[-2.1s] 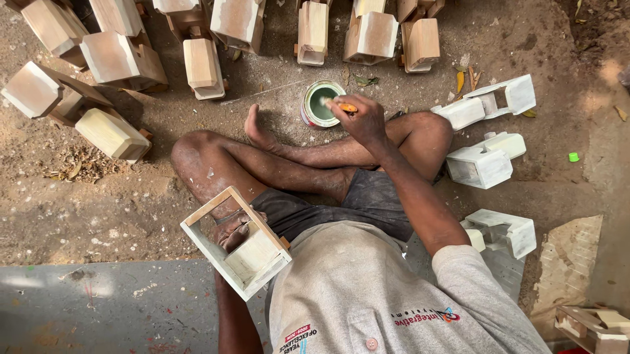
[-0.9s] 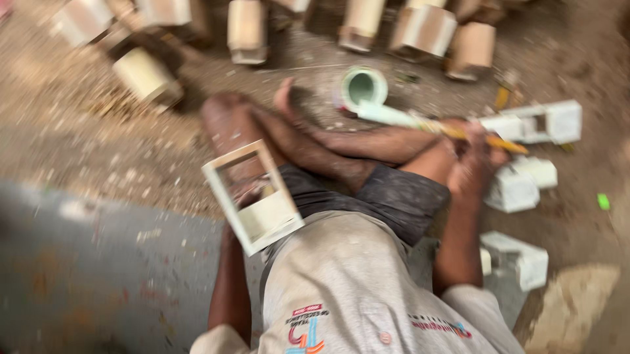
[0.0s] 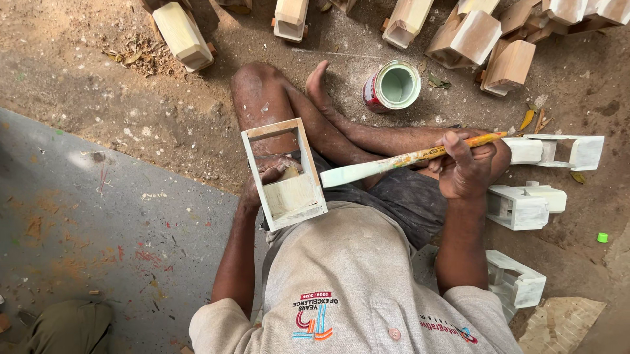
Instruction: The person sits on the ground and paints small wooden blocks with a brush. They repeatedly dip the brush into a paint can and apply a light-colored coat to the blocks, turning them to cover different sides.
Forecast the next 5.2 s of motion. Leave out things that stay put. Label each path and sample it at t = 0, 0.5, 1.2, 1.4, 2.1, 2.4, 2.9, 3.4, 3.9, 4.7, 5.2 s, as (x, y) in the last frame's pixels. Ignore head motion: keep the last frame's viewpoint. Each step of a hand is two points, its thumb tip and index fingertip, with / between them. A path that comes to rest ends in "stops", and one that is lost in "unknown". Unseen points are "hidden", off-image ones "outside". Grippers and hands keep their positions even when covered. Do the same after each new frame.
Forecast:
partly painted wooden toy truck body: (285, 174) (285, 175) (289, 174) (289, 173) (290, 174) (290, 174) (292, 174) (307, 173) (289, 175) (288, 173) (283, 170)
paintbrush with orange handle: (415, 157) (416, 154) (419, 132) (414, 130) (417, 116) (418, 117) (395, 149) (403, 190) (488, 120) (420, 85) (458, 101)
left hand: (283, 164)/(295, 167) (283, 165)/(294, 166) (284, 167)/(298, 167) (284, 166)/(298, 167) (286, 167)/(299, 167) (287, 168)/(299, 169) (288, 166)/(300, 168) (295, 169)/(299, 172) (289, 167)/(297, 167) (285, 166)/(296, 167) (283, 164)/(294, 166)
right hand: (452, 138)/(455, 141) (450, 133)/(451, 140) (453, 106)/(452, 113) (444, 104)/(440, 114) (449, 90)/(449, 100) (449, 92)/(449, 102) (421, 133)/(425, 133) (408, 181)/(417, 192) (500, 111)/(512, 114) (403, 67)/(412, 68) (470, 82)/(470, 91)

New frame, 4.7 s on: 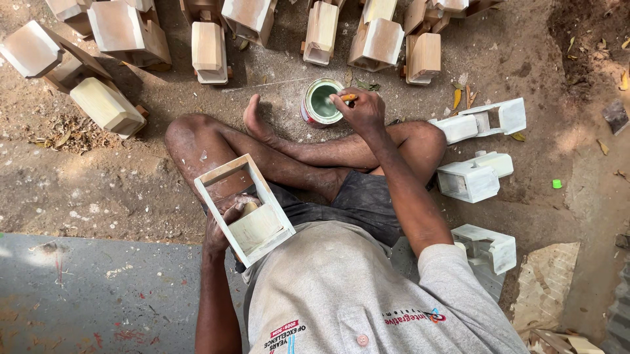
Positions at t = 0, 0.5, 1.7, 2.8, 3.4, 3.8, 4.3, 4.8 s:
paintbrush with orange handle: (342, 98) (377, 105) (373, 151) (348, 147) (347, 145) (352, 156) (356, 166) (372, 177)
right hand: (321, 87)/(330, 84) (380, 87)/(385, 93) (407, 154)/(410, 145) (377, 144)/(377, 133) (377, 142)/(379, 130) (385, 155)/(387, 143) (385, 168)/(387, 156) (402, 176)/(404, 165)

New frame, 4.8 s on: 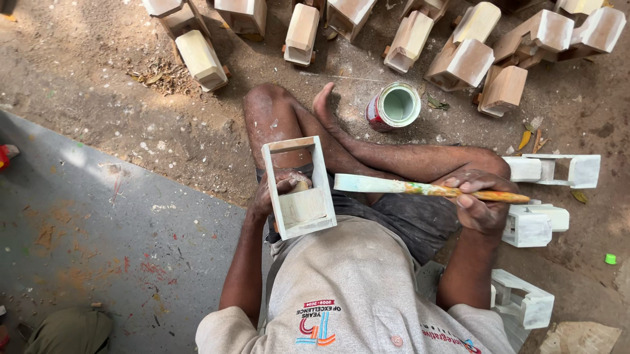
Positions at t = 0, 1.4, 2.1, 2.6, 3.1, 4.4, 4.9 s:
paintbrush with orange handle: (430, 190) (385, 169) (359, 197) (345, 211) (361, 217) (379, 212) (386, 216)
right hand: (462, 197)/(468, 186) (408, 178)/(414, 170) (377, 231)/(381, 223) (367, 258)/(358, 242) (382, 261)/(373, 241) (395, 257)/(386, 236) (397, 256)/(394, 237)

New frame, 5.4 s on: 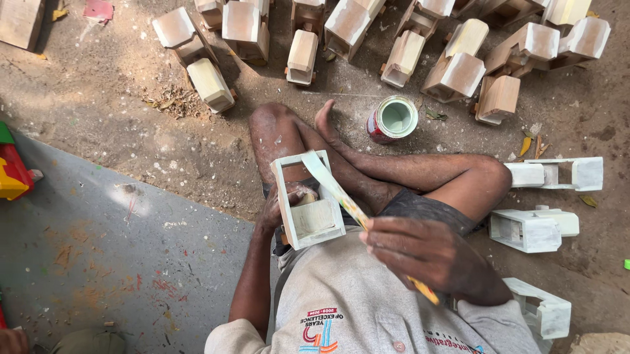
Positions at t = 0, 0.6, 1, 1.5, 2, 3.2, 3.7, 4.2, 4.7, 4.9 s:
paintbrush with orange handle: (364, 221) (350, 225) (377, 227) (389, 227) (369, 219) (377, 217) (379, 212) (383, 214) (375, 222) (375, 226)
right hand: (387, 274)/(378, 250) (369, 269)/(362, 254) (388, 270)/(386, 255) (402, 267)/(399, 252) (387, 266)/(382, 248) (392, 258)/(387, 241) (396, 256)/(394, 240) (395, 253)/(394, 239) (400, 270)/(389, 248) (391, 271)/(385, 253)

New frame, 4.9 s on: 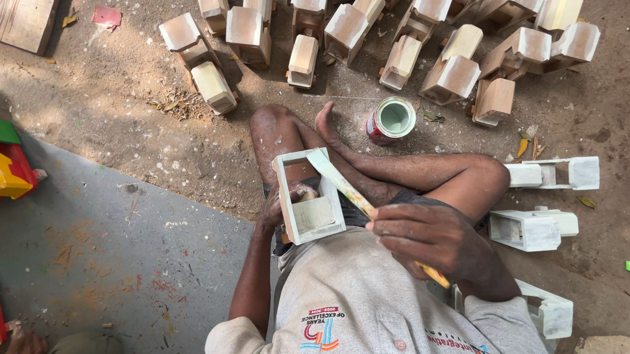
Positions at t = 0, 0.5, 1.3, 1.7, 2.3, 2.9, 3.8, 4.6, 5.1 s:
partly painted wooden toy truck body: (309, 196) (308, 198) (308, 200) (308, 199) (307, 200) (303, 204) (290, 195) (275, 193) (279, 195)
paintbrush with orange handle: (373, 214) (410, 185) (404, 137) (422, 134) (433, 168) (429, 204) (441, 203) (411, 182) (406, 195)
left hand: (301, 193)/(311, 192) (301, 194)/(310, 194) (302, 193)/(312, 195) (302, 193)/(312, 195) (302, 194)/(312, 195) (298, 201)/(310, 201) (277, 181)/(296, 185) (254, 190)/(272, 176) (265, 186)/(288, 179)
right hand: (389, 258)/(382, 240) (439, 211)/(441, 202) (422, 133)/(433, 123) (437, 131)/(447, 124) (453, 166)/(467, 158) (461, 201)/(472, 192) (492, 212)/(489, 202) (453, 209)/(444, 201) (438, 220)/(438, 206)

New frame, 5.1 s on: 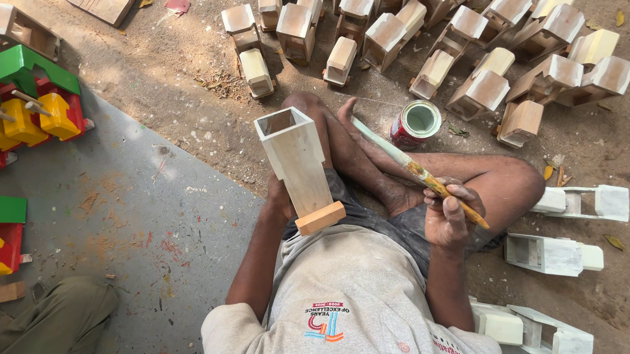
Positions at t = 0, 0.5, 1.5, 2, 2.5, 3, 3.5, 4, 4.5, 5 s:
partly painted wooden toy truck body: (298, 167) (292, 160) (285, 143) (290, 144) (298, 145) (313, 142) (337, 147) (327, 135) (328, 146) (329, 148)
paintbrush with orange handle: (421, 174) (485, 144) (441, 111) (470, 121) (487, 134) (499, 153) (447, 174) (461, 174) (423, 176) (388, 167)
left hand: (287, 155)/(309, 155) (280, 168)/(310, 152) (282, 139)/(309, 138) (287, 140)/(314, 140) (296, 139)/(320, 142) (302, 130)/(337, 135) (315, 130)/(344, 139) (313, 124)/(310, 112) (314, 143)/(306, 160) (316, 148)/(309, 164)
right hand: (451, 202)/(453, 188) (490, 147)/(497, 147) (428, 95)/(431, 101) (474, 107)/(479, 114) (498, 121)/(497, 125) (530, 159)/(530, 159) (477, 193)/(487, 184) (498, 196)/(504, 184) (441, 189)/(449, 185) (401, 182)/(410, 176)

